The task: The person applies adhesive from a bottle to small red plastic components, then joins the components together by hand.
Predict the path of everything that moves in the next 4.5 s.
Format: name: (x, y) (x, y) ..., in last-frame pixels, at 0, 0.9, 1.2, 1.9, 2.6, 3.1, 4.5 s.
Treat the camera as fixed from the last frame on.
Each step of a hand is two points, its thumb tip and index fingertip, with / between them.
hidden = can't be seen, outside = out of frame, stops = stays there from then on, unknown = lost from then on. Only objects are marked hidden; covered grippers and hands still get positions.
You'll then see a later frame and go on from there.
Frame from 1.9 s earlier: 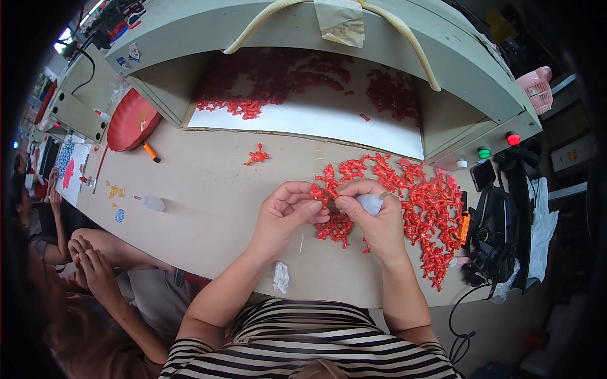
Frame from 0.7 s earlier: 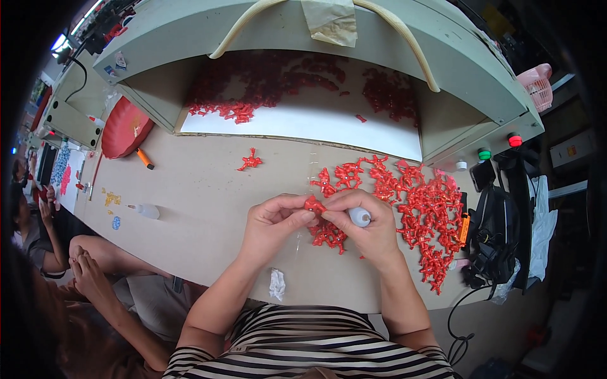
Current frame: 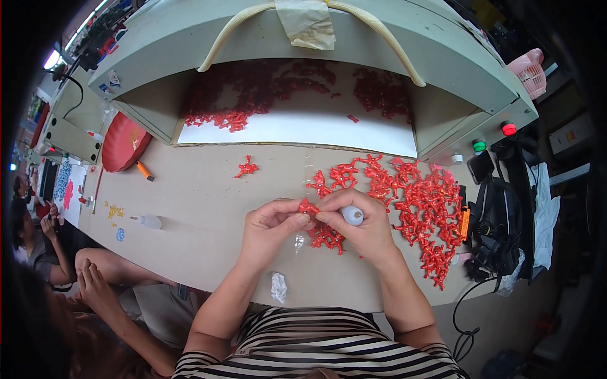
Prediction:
translucent glue bottle: (354, 215) (352, 213) (352, 213) (352, 213) (352, 213) (370, 205) (358, 210)
red plastic figure body: (307, 208) (306, 205) (307, 205) (306, 205) (306, 205) (298, 194) (295, 203)

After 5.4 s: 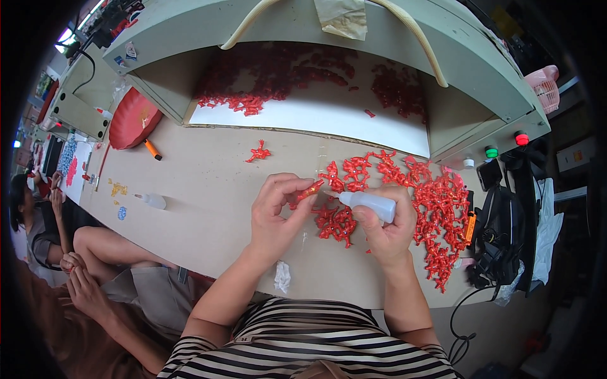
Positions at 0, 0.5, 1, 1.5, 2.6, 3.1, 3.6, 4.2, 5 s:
translucent glue bottle: (369, 205) (369, 204) (372, 205) (372, 205) hidden (371, 206) (374, 204) (378, 202) (380, 116)
red plastic figure body: (308, 193) (309, 193) (309, 194) (311, 194) (311, 191) (311, 191) (311, 192) (315, 189) (304, 181)

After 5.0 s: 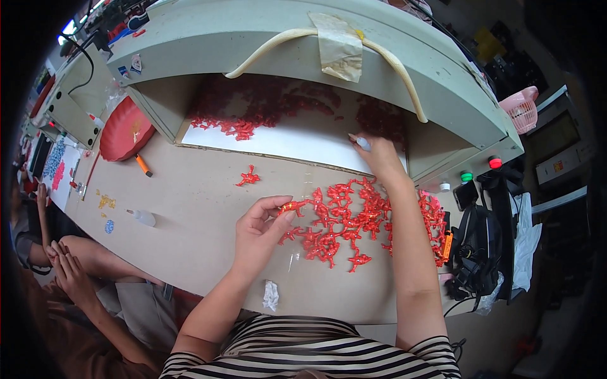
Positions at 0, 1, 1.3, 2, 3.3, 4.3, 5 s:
translucent glue bottle: (363, 144) (362, 225) (367, 223) (367, 226) (358, 237) (362, 233) hidden
red plastic figure body: (293, 206) (307, 220) (310, 224) stops
left hand: (292, 216)/(290, 201) (306, 230)/(307, 212) (309, 233)/(313, 215) (314, 238)/(320, 221) (310, 233)/(316, 220) (307, 234)/(310, 221) (307, 234)/(309, 220)
right hand: (358, 149)/(360, 140) (346, 225)/(338, 216) (346, 218)/(341, 215) (342, 223)/(337, 221) (335, 231)/(337, 223) (335, 229)/(339, 217) unknown

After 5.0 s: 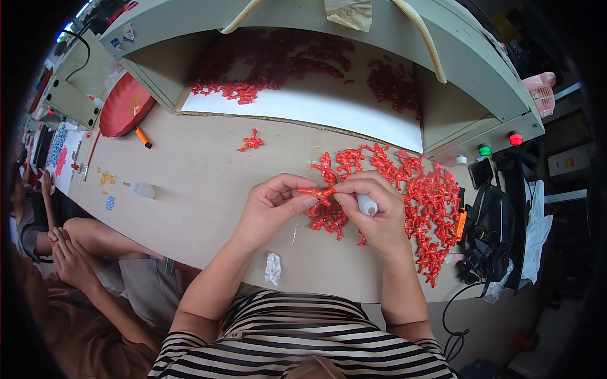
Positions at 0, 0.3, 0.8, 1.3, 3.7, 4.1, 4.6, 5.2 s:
red plastic figure body: (319, 194) (319, 194) (318, 193) (317, 193) (320, 192) (328, 188) (335, 183) (337, 186)
left hand: (312, 202)/(315, 186) (311, 201)/(314, 186) (312, 201)/(314, 187) (310, 200)/(313, 185) (312, 201)/(314, 186) (322, 197)/(326, 184) (327, 191)/(330, 180) (327, 192)/(330, 182)

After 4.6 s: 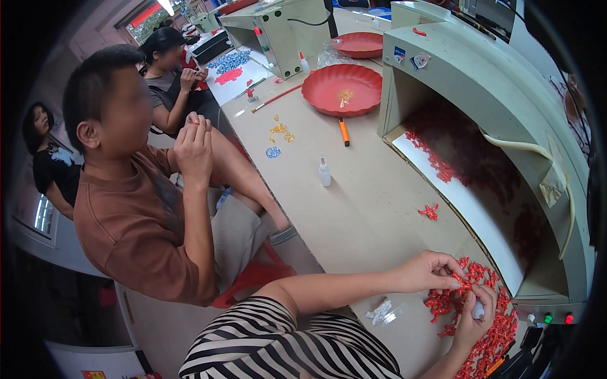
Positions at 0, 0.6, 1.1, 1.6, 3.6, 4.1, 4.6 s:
translucent glue bottle: (478, 310) (476, 312) (470, 310) (462, 307) (466, 310) stops
red plastic figure body: (463, 282) (462, 285) (452, 281) stops
left hand: (457, 285)/(462, 279) (456, 286)/(460, 280) (444, 282)/(450, 274) (436, 275)/(443, 266) (441, 280)/(446, 272) unknown
right hand: (472, 295)/(475, 290) (471, 297)/(474, 293) (460, 293)/(469, 287) stops

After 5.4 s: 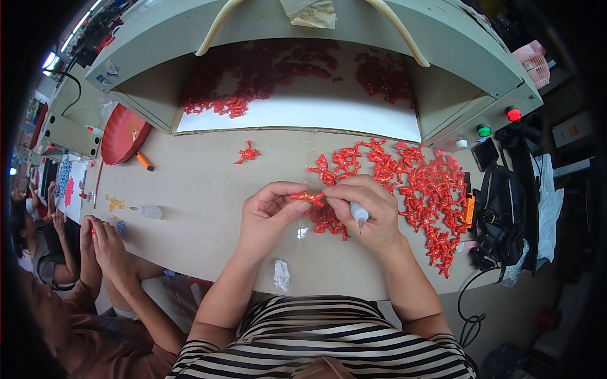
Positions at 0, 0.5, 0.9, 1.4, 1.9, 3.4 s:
translucent glue bottle: (359, 212) (359, 213) (354, 214) (355, 204) (348, 210) (347, 210)
red plastic figure body: (309, 198) (307, 192) stops
left hand: (304, 206)/(304, 190) (301, 202)/(299, 183) (299, 201)/(297, 185) (300, 203)/(298, 186) (286, 187)/(290, 169) (295, 191)/(291, 170)
right hand: (334, 200)/(333, 192) (331, 206)/(334, 188) (326, 209)/(329, 191) stops

